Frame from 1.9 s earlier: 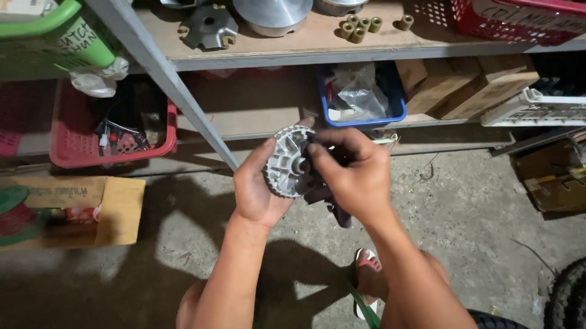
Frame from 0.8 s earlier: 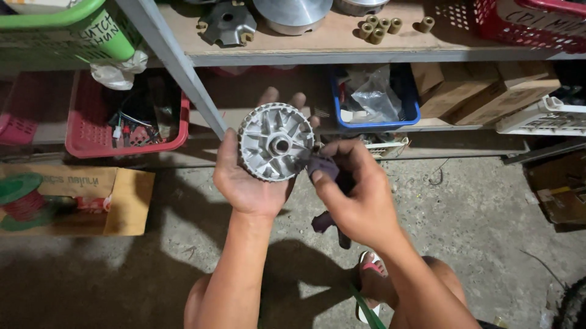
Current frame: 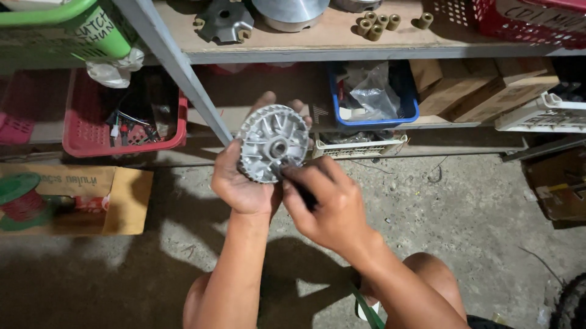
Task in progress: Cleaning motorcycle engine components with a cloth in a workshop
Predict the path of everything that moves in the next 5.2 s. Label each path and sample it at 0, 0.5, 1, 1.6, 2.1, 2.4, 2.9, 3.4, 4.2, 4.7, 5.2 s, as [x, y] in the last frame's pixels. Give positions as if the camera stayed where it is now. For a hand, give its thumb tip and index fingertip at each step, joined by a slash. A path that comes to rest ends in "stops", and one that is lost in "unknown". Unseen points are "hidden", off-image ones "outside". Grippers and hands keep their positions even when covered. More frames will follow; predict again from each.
silver ribbed variator pulley: [274, 144] [285, 146] [279, 141] [280, 94] [286, 103] [292, 116] [289, 125] [287, 138] [284, 140] [293, 141] [297, 143]
dark purple cloth: [302, 189] [315, 173] [328, 172] [355, 31] [356, 34] [333, 139] [300, 149] [300, 159] [321, 168] [314, 163] [316, 167]
steel sleeve bushing: [279, 149] [294, 153] [304, 149] [346, 6] outside [330, 11] stops
left hand: [240, 146]/[273, 97] [253, 143]/[290, 99] [243, 131]/[275, 97] [249, 83]/[263, 53] [256, 95]/[275, 63] [260, 107]/[286, 74] [248, 124]/[277, 81] [256, 138]/[283, 100] [246, 134]/[273, 101] [264, 141]/[287, 101] [268, 140]/[291, 104]
right hand: [290, 187]/[288, 171] [292, 171]/[306, 141] [313, 159]/[326, 142] [338, 23]/[365, 1] [337, 15]/outside [348, 82]/[335, 67] [295, 157]/[296, 151] [297, 177]/[296, 163] [349, 142]/[337, 158] [294, 184]/[297, 173] [303, 187]/[302, 184]

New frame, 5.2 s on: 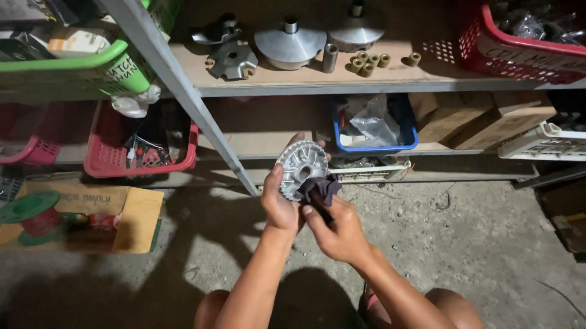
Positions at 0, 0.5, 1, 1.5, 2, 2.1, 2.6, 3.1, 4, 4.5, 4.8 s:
silver ribbed variator pulley: [302, 170] [297, 173] [299, 171] [286, 173] [271, 164] [277, 165] stops
dark purple cloth: [320, 193] [314, 194] [323, 180] [294, 208] [316, 176] [324, 185] [306, 183] [298, 190] [300, 194] [296, 191] [298, 189]
left hand: [275, 167]/[298, 134] [270, 170]/[293, 138] [276, 168]/[300, 140] [274, 168]/[290, 142] [242, 149]/[263, 134] [243, 147]/[273, 134] [249, 152]/[265, 137] [256, 160]/[273, 149] [236, 159]/[266, 130] [243, 164]/[264, 132] [243, 161]/[268, 128]
right hand: [307, 211]/[306, 208] [304, 213]/[300, 204] [301, 202]/[302, 190] [297, 215]/[290, 184] [319, 191]/[313, 183] [329, 179]/[324, 166] [291, 209]/[288, 193] [292, 211]/[288, 190] [303, 208]/[301, 191] [294, 214]/[289, 195] [290, 216]/[288, 196]

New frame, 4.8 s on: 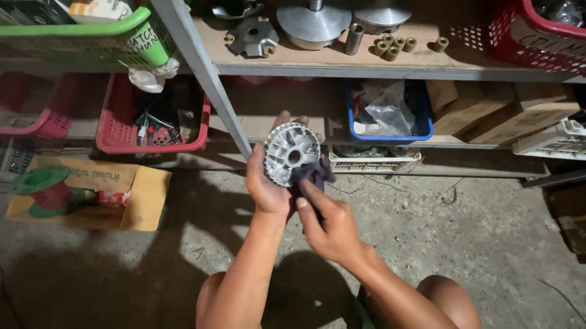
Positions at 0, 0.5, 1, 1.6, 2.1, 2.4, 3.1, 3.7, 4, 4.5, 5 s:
silver ribbed variator pulley: [292, 154] [294, 156] [291, 154] [297, 154] [308, 152] [302, 152] [307, 156] [306, 152] [304, 152] [306, 146] [307, 141]
dark purple cloth: [311, 177] [307, 185] [309, 178] [314, 179] [323, 174] [320, 174] [333, 199] [320, 178] [322, 177] [330, 177] [328, 169]
left hand: [256, 146]/[283, 113] [264, 152]/[289, 115] [259, 153]/[285, 117] [264, 151]/[290, 117] [278, 147]/[305, 116] [269, 146]/[293, 118] [265, 138]/[305, 115] [273, 148]/[303, 113] [272, 149]/[301, 112] [268, 146]/[299, 107] [272, 141]/[288, 117]
right hand: [301, 204]/[301, 184] [295, 211]/[296, 183] [298, 209]/[294, 186] [306, 209]/[299, 183] [317, 202]/[309, 178] [316, 204]/[309, 176] [344, 185]/[336, 172] [304, 204]/[305, 178] [303, 203]/[303, 177] [308, 206]/[306, 173] [311, 195]/[307, 165]

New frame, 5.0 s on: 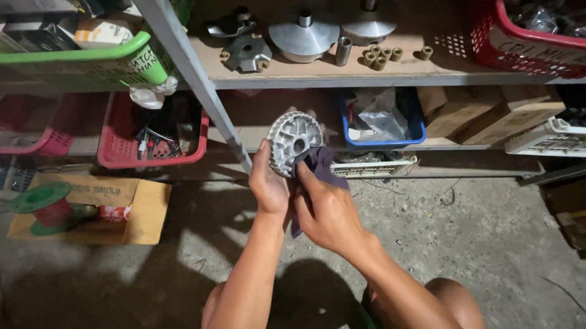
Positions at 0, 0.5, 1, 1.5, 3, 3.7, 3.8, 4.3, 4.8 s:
silver ribbed variator pulley: [296, 143] [293, 151] [292, 155] [273, 152] [282, 155] [290, 156] [293, 155] [294, 153] [279, 155]
dark purple cloth: [317, 170] [313, 168] [315, 172] [296, 181] [296, 170] [300, 171] [300, 171] [301, 169] [288, 203]
left hand: [262, 145]/[277, 122] [259, 148]/[284, 116] [255, 157]/[285, 115] [230, 146]/[264, 110] [242, 152]/[280, 114] [268, 149]/[292, 120] [271, 145]/[295, 118] [272, 143]/[291, 119] [261, 150]/[279, 116]
right hand: [301, 196]/[297, 166] [296, 195]/[294, 176] [296, 193]/[295, 176] [310, 178]/[305, 179] [283, 201]/[279, 177] [297, 194]/[287, 173] [292, 195]/[286, 175] [294, 194]/[289, 172] [281, 207]/[276, 181]

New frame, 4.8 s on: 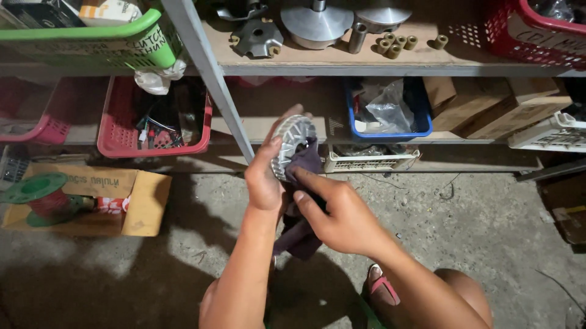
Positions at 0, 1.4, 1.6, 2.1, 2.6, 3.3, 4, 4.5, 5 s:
silver ribbed variator pulley: [293, 146] [284, 140] [281, 138] [293, 140] [292, 143] [290, 143] [292, 145] [288, 143] [307, 153]
dark purple cloth: [302, 196] [302, 205] [302, 205] [306, 196] [311, 189] [310, 185] [314, 203] [333, 200] [315, 166]
left hand: [276, 141]/[293, 106] [251, 134]/[276, 99] [246, 132]/[274, 97] [264, 136]/[291, 99] [258, 126]/[290, 101] [261, 139]/[287, 98] [271, 148]/[289, 105] [255, 131]/[286, 102] [281, 124]/[321, 118]
right hand: [296, 201]/[290, 173] [296, 223]/[288, 167] [294, 230]/[285, 172] [297, 223]/[294, 173] [301, 208]/[296, 170] [313, 185]/[299, 166] [315, 191]/[301, 172] [338, 172]/[330, 148] [313, 193]/[299, 168]

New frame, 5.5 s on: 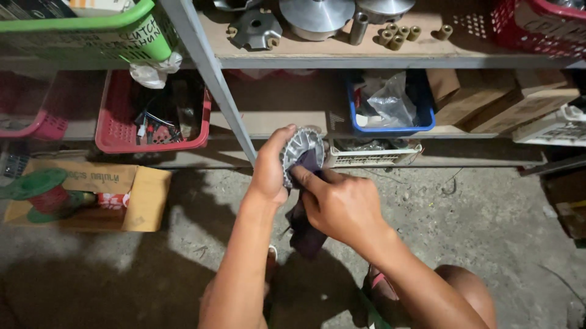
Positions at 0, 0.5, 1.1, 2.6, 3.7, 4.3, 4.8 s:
silver ribbed variator pulley: [302, 155] [283, 141] [281, 134] [276, 138] [286, 138] [286, 146] [303, 151]
dark purple cloth: [307, 210] [318, 192] [318, 181] [334, 181] [310, 192] [302, 186] [304, 180]
left hand: [291, 122]/[313, 125] [243, 121]/[285, 99] [240, 133]/[272, 92] [235, 134]/[266, 94] [246, 133]/[268, 90] [250, 137]/[280, 106] [270, 128]/[310, 112]
right hand: [309, 194]/[296, 172] [330, 163]/[316, 169] [337, 154]/[318, 170] [369, 147]/[357, 141] [333, 165]/[317, 159] [299, 197]/[291, 176] [302, 196]/[297, 179]

